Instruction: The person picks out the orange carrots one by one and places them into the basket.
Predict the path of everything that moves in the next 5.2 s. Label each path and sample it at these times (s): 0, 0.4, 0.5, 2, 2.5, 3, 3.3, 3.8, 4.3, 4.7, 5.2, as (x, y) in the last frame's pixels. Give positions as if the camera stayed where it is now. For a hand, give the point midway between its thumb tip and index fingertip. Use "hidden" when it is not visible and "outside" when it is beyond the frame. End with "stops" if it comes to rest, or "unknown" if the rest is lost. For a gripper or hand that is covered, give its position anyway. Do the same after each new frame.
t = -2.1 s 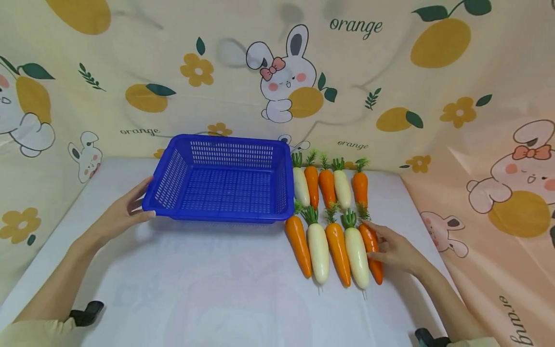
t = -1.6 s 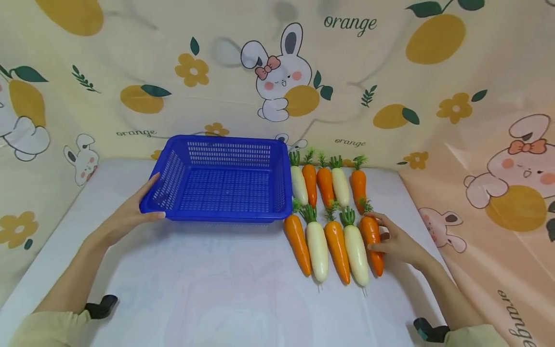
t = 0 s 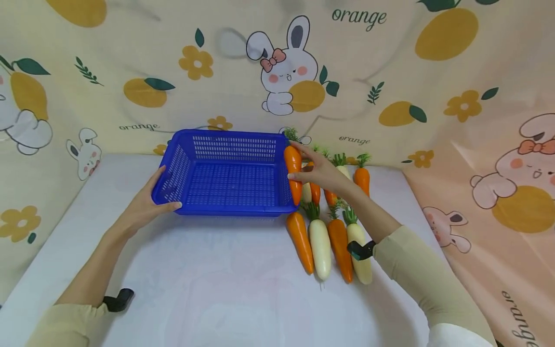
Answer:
orange toy carrot: (294, 171) (268, 165) (261, 165) (196, 181) stops
right hand: (296, 158) (269, 153) (262, 153) (195, 174) (203, 172) (227, 162) (254, 157) (299, 152) (336, 158) (362, 167) (371, 175)

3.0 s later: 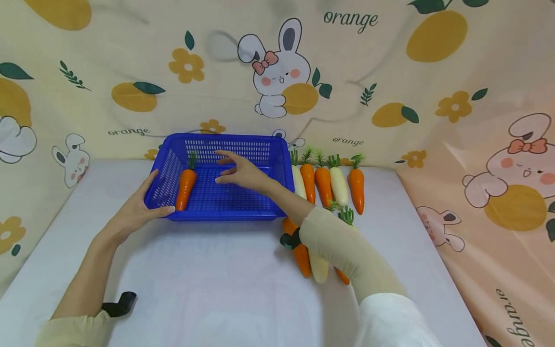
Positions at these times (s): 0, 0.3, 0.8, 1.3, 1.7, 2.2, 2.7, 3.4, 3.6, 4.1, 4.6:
orange toy carrot: (356, 189) (356, 189) (356, 189) (356, 189) (356, 189) (356, 189) (353, 187) (355, 181) (350, 178) (324, 172) (289, 167)
right hand: (221, 166) (248, 161) (293, 154) (330, 160) (356, 169) (365, 176) (357, 177) (362, 168) (355, 164) (329, 158) (292, 153)

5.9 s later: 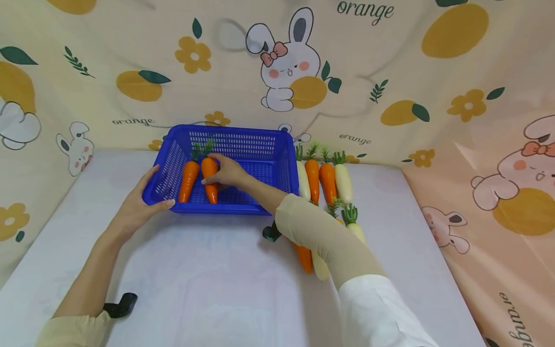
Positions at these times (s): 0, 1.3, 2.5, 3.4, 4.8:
white toy radish: (356, 234) (356, 234) (356, 234) (356, 234) (377, 245)
right hand: (211, 169) (236, 162) (313, 190) (342, 226) (338, 224)

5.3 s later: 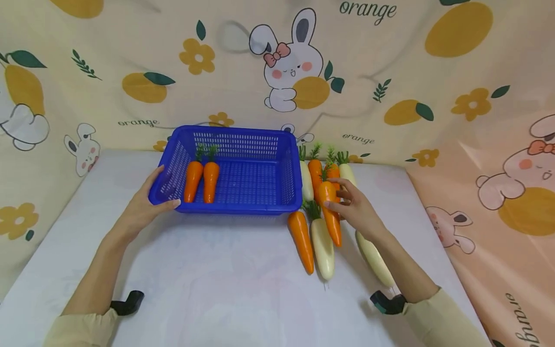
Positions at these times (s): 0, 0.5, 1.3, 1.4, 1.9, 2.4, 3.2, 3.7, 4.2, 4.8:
light orange toy carrot: (330, 210) (299, 185) (247, 170) (243, 171) (229, 177) stops
white toy radish: (348, 175) (348, 175) (348, 175) (348, 175) (348, 175) (348, 175) (348, 175) hidden hidden (361, 174)
right hand: (331, 192) (298, 167) (248, 158) (244, 160) (231, 167) (233, 170) (271, 149) (311, 151) (335, 165) (338, 170)

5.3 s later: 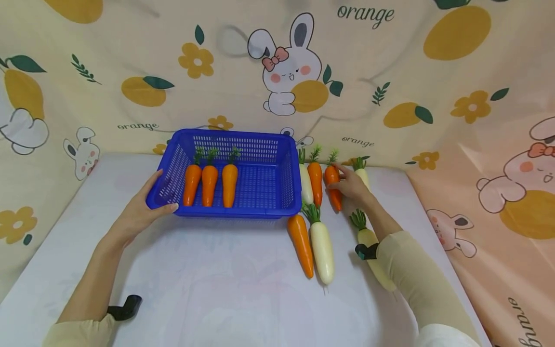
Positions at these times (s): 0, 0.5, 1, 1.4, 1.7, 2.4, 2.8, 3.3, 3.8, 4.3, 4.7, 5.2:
orange toy carrot: (333, 186) (331, 179) (313, 172) (291, 165) (271, 166) (245, 180) (240, 184) stops
right hand: (335, 174) (333, 166) (316, 157) (293, 151) (272, 153) (246, 169) (241, 172) (248, 166) (279, 157) (307, 157) (322, 162) (321, 169)

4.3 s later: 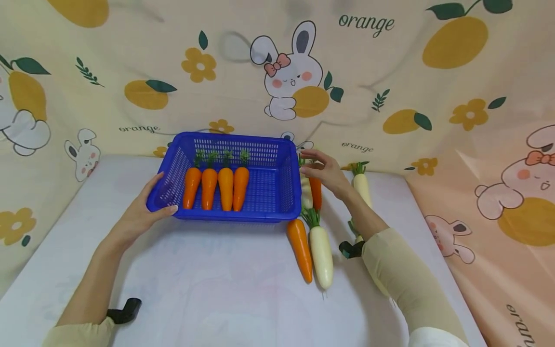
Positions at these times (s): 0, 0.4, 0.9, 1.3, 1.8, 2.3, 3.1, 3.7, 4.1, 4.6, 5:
orange toy carrot: (316, 190) (316, 190) (316, 187) (316, 187) (320, 187) (313, 175) (277, 168) (254, 178) (255, 183) (255, 186) (256, 188)
right hand: (307, 161) (322, 167) (320, 174) (317, 176) (323, 173) (319, 160) (281, 155) (256, 163) (256, 171) (258, 172) (267, 172)

